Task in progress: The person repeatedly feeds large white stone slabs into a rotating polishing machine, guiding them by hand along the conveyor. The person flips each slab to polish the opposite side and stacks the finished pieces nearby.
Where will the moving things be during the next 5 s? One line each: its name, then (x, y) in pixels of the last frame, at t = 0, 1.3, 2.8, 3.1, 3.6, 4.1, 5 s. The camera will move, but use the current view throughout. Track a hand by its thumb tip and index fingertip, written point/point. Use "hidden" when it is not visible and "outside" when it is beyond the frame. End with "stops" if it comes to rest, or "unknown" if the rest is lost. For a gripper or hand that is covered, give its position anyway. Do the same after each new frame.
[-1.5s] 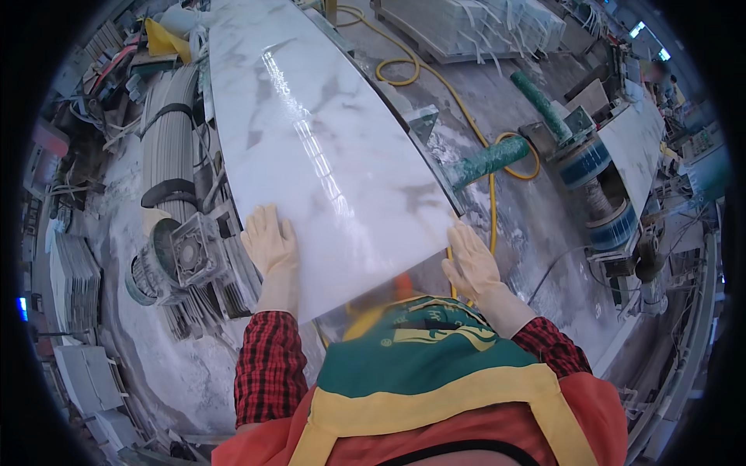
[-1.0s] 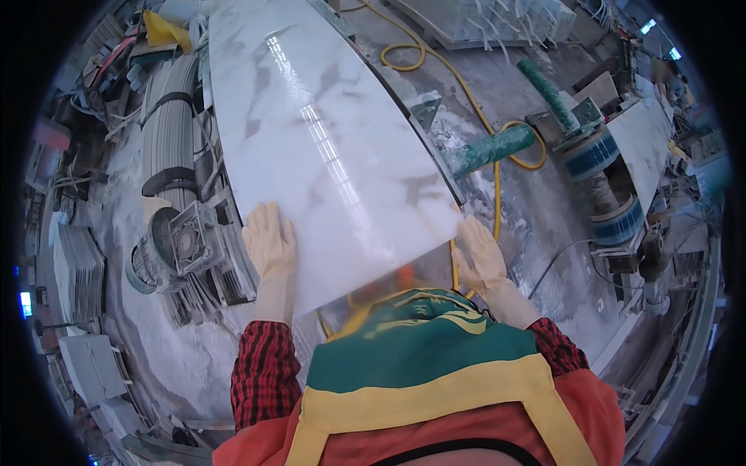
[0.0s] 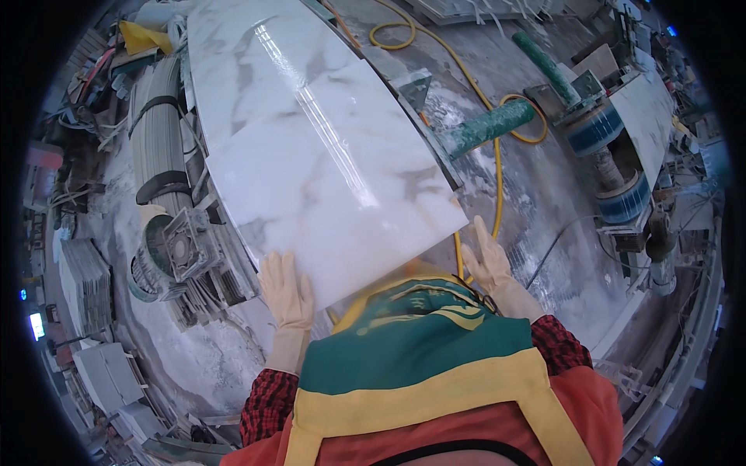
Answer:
white marble slab with faint veins: (332, 192) (333, 186) (359, 198) (419, 135) (597, 141) (591, 178) (607, 157)
left hand: (304, 277)/(287, 254) (315, 288)/(297, 265) (255, 139)/(232, 146) (271, 83)/(247, 100) (512, 90)/(502, 96) (564, 116)/(546, 120) (580, 105)/(571, 113)
right hand: (467, 250)/(474, 223) (425, 247)/(427, 243) (421, 256)/(408, 253) (474, 220)/(474, 204) (643, 174)/(642, 169) (621, 214)/(617, 222) (601, 249)/(605, 240)

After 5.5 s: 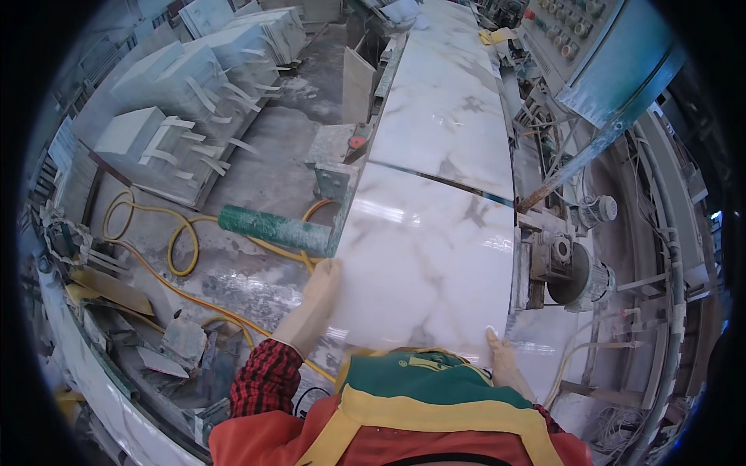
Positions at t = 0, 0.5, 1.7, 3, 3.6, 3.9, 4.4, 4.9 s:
white marble slab with faint veins: (425, 256) (434, 244) (448, 202) (437, 248) (462, 250) (447, 252) (428, 232) (435, 289)
left hand: (338, 260)/(336, 268) (342, 251)/(336, 258) (402, 240)/(403, 213) (321, 298)/(328, 296) (265, 350)/(269, 348) (253, 418)/(259, 411) outside (312, 453)/(312, 448)
right hand: (489, 332)/(491, 333) (491, 323)/(494, 324) (459, 210)/(477, 188) (353, 301)/(341, 285) (465, 321)/(456, 302) (429, 309)/(416, 291) (333, 281)/(320, 268) (457, 294)/(440, 279)

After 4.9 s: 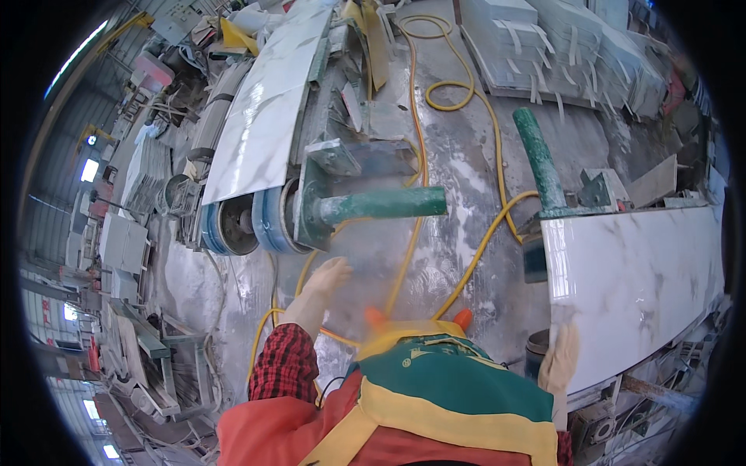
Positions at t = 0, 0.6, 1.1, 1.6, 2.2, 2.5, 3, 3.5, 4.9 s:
white marble slab with faint veins: (612, 289) (579, 256) (579, 256) (579, 256) (579, 256) (579, 256) (579, 256) (579, 256) hidden
left hand: (343, 258)/(344, 259) (295, 278)/(303, 280) (275, 318)/(283, 320) (232, 284)/(231, 281) (237, 196)/(231, 176) (241, 187)/(238, 169) (238, 185)/(237, 171) (234, 188)/(234, 175) (235, 193)/(235, 179)
right hand: (556, 345)/(566, 323) (504, 344)/(515, 320) (338, 222)/(329, 201) (286, 182)/(290, 156) (281, 176)/(289, 153) (284, 175)/(291, 156) (298, 156)/(300, 137) (289, 158)/(297, 141) (307, 165)/(314, 144)

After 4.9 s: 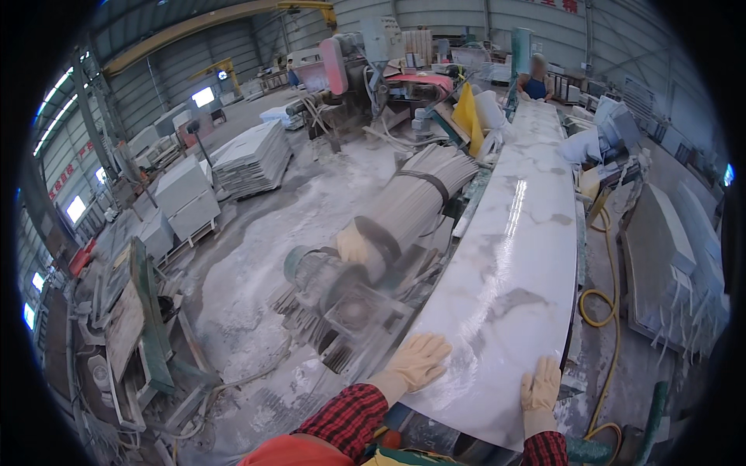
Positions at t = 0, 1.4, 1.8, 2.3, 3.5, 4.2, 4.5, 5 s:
white marble slab with grey patches: (490, 352) (488, 358) (487, 359) (485, 364) (481, 370) (481, 375) (475, 378) (472, 381)
right hand: (528, 377)/(546, 359) (524, 384)/(541, 365) (523, 387)/(541, 368) (521, 390)/(539, 371) (517, 397)/(536, 378) (515, 401)/(536, 383) (515, 402)/(536, 386) (513, 408)/(532, 388)

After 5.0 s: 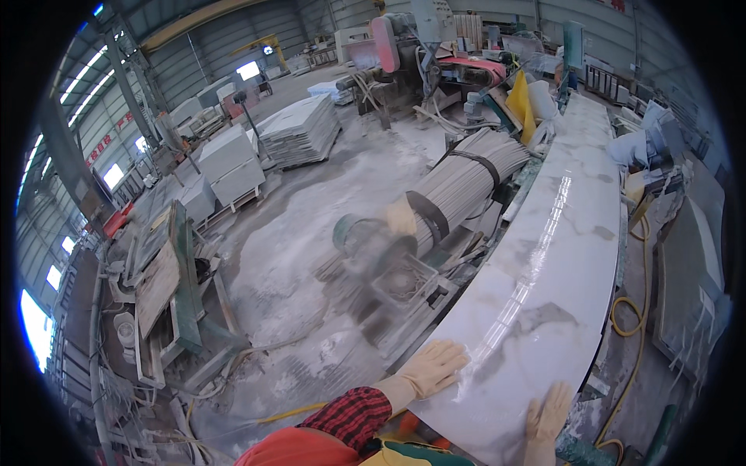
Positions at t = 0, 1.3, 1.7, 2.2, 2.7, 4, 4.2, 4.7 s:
white marble slab with grey patches: (507, 367) (502, 378) (506, 378) (502, 380) (494, 382) (487, 381) (485, 382) (489, 397)
right hand: (538, 403)/(560, 385) (501, 465)/(522, 451) (534, 424)/(558, 409) (569, 370)/(588, 356) (513, 454)/(533, 441) (505, 460)/(497, 452) outside/(490, 460) outside

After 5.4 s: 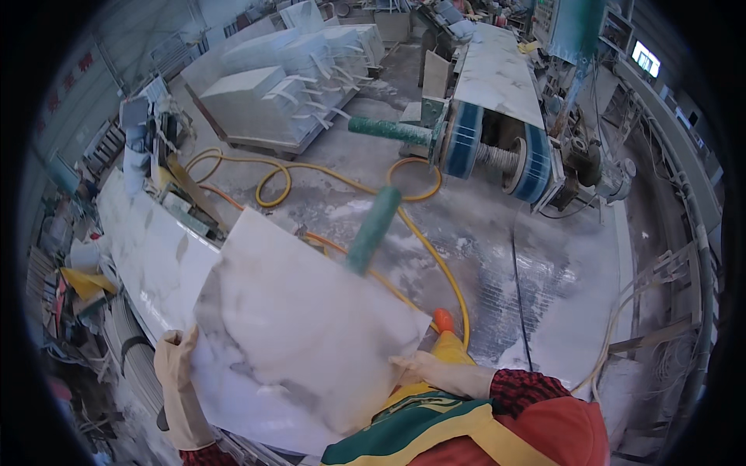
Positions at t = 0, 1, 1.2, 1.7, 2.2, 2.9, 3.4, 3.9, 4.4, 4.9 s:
white marble slab with grey patches: (297, 332) (477, 199) (485, 184) (489, 154) (489, 148) (491, 143) (491, 144) (490, 149) (490, 145) (487, 135)
left hand: (191, 328)/(185, 349) (408, 170)/(400, 190) (420, 160)/(410, 176) (431, 140)/(425, 159) (433, 133)/(426, 150) (435, 130)/(427, 147) (432, 137)/(422, 151) (439, 138)/(434, 150) (426, 169)/(438, 178) (429, 157)/(440, 171)
right hand: (401, 371)/(392, 364) (533, 203)/(530, 192) (543, 192)/(534, 178) (543, 213)/(540, 205) (548, 210)/(542, 195) (549, 194)/(540, 178) (540, 176)/(539, 180) (537, 216)/(537, 204) (538, 204)/(538, 189) (488, 168)/(491, 154)

